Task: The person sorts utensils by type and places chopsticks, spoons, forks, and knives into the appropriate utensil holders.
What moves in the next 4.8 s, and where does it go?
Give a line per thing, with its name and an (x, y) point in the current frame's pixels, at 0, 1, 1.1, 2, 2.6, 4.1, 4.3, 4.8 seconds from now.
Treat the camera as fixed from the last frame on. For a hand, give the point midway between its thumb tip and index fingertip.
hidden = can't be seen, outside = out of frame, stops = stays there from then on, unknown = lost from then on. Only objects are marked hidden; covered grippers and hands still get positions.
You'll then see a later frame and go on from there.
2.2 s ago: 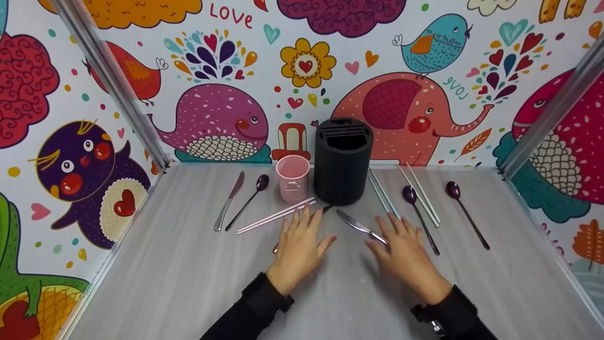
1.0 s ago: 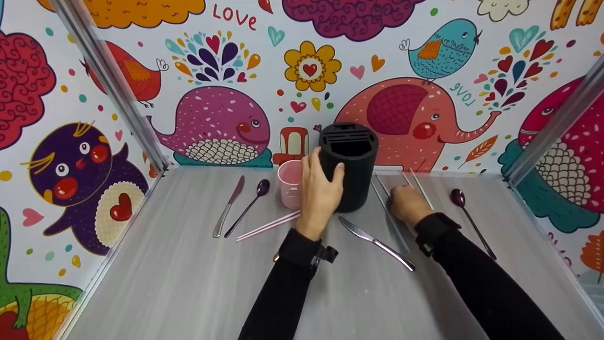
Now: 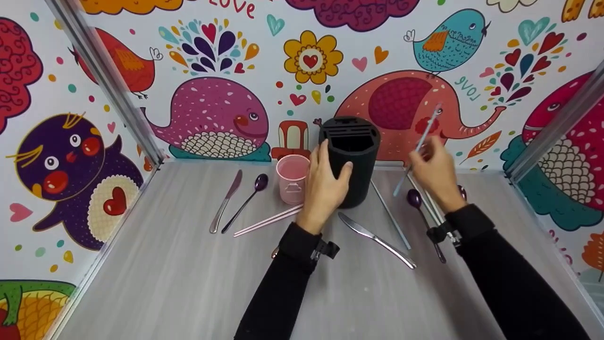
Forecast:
light blue chopstick: (417, 150) (385, 117) (384, 122) (379, 136) stops
light blue chopstick: (391, 214) (391, 214) (391, 214) (391, 214) (391, 214) (406, 151) (414, 138) (417, 119)
right hand: (413, 155) (380, 119) (380, 122) (378, 146) (389, 201) (402, 151) (412, 138) (419, 118)

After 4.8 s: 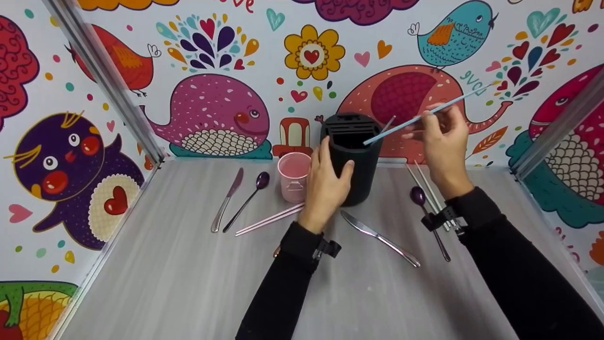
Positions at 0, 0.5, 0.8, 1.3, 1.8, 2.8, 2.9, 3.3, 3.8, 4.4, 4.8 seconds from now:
light blue chopstick: (422, 116) (408, 120) (401, 125) (393, 128) (387, 130) stops
purple metallic spoon: (429, 219) (429, 219) (429, 219) (429, 219) (429, 219) (429, 219) (429, 219) (429, 219) (430, 219) (419, 214) (414, 170)
right hand: (424, 114) (401, 123) (395, 129) (386, 136) (377, 146) (397, 163) (401, 170) (420, 203) (431, 217) (412, 212) (412, 173)

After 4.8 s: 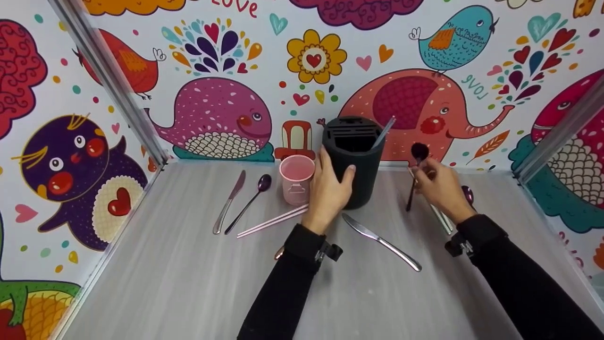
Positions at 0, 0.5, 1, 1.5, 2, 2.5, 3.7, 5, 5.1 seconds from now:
purple metallic spoon: (415, 173) (420, 143) (390, 127) (355, 139) (345, 141) (341, 149) hidden hidden hidden
right hand: (413, 176) (411, 144) (383, 130) (347, 146) (344, 151) (345, 157) (380, 218) (382, 245) (383, 243)

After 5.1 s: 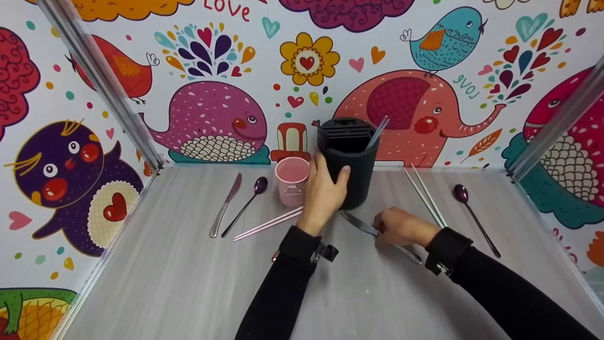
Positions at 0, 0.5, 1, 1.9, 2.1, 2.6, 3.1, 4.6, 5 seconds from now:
silver table knife: (379, 235) (375, 223) (372, 203) (338, 172) (330, 166) (306, 174) (293, 181) hidden hidden
left hand: (331, 161) (323, 161) (298, 153) (289, 178) (289, 178) (287, 178) (285, 181) (294, 202) (299, 210)
right hand: (379, 243) (383, 229) (372, 214) (333, 181) (325, 173) (304, 180) (294, 187) (330, 205) (361, 212)

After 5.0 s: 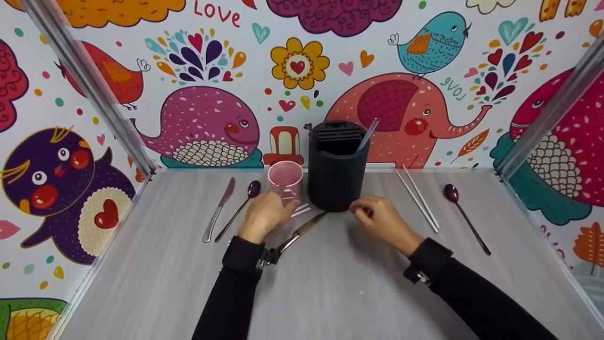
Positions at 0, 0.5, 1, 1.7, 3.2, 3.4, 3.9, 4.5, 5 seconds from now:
purple metallic spoon: (466, 218) (466, 218) (466, 218) (457, 215) (350, 132) (339, 137) (328, 145) (324, 146) (321, 146)
left hand: (292, 213) (319, 179) (323, 175) stops
right hand: (354, 213) (415, 197) (457, 215) (453, 214) (348, 137) (336, 142) (329, 152) (332, 158) (343, 183)

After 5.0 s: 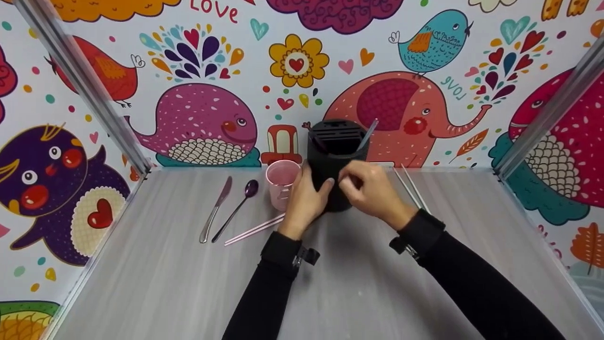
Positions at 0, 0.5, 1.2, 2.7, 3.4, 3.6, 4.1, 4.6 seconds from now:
pale green chopstick: (417, 192) (417, 192) (420, 196) (441, 119) (401, 117) (387, 124) (371, 133) (368, 133)
right hand: (343, 183) (345, 203) (418, 202) (429, 121) (389, 125) (377, 131) (364, 145) (370, 149)

